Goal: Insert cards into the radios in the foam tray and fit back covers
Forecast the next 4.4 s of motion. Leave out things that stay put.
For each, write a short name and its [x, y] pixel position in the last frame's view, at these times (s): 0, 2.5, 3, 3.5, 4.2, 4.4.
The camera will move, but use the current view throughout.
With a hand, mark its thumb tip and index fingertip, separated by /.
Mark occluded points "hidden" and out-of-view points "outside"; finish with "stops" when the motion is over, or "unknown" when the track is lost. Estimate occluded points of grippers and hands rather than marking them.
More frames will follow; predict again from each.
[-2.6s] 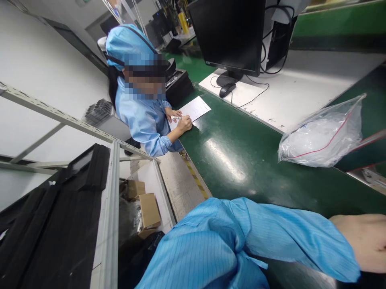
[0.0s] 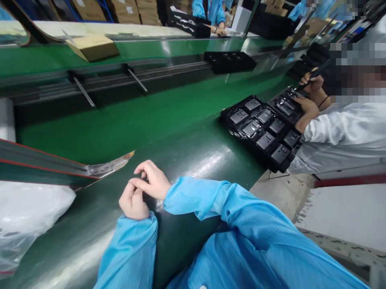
black tray of radios: [263, 131] [259, 135] [255, 133] [255, 133] hidden hidden
left hand: [141, 186]/[146, 186] [219, 107]/[216, 107] [185, 139]/[181, 137] [165, 174]/[164, 171] [153, 177]/[139, 168] [147, 178]/[139, 169]

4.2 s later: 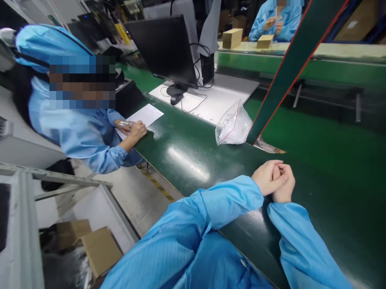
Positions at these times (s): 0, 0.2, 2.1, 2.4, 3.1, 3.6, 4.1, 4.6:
bunch of small clear plastic pieces: hidden hidden hidden hidden hidden [226, 116] [226, 119] [259, 163]

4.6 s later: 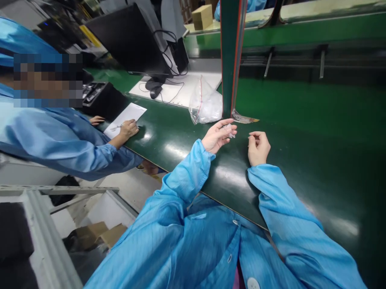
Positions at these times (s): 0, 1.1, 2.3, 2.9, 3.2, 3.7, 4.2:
bunch of small clear plastic pieces: [229, 131] [246, 140] stops
left hand: [232, 128]/[233, 121] [248, 139]/[249, 132] [247, 138]/[249, 132] [252, 141]/[251, 133] [249, 138]/[248, 132] [251, 141]/[249, 134] [246, 138]/[248, 131]
right hand: [252, 137]/[250, 135] [252, 143]/[252, 145] [249, 145]/[251, 144] [250, 145]/[251, 144] [250, 143]/[252, 144] [255, 142]/[256, 145] [260, 141]/[260, 143]

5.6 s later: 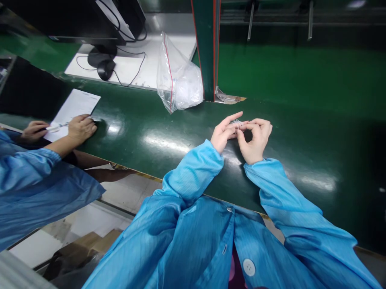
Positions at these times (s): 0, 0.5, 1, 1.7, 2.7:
bunch of small clear plastic pieces: [237, 125] [239, 127] [239, 124] [240, 124] [250, 116]
left hand: [238, 127]/[242, 113] [239, 129]/[247, 114] [237, 127]/[241, 109] [239, 124]/[243, 109] [251, 113]/[255, 103]
right hand: [239, 130]/[242, 129] [240, 130]/[244, 130] [237, 132]/[238, 132] [239, 131]/[242, 129] [271, 114]/[267, 111]

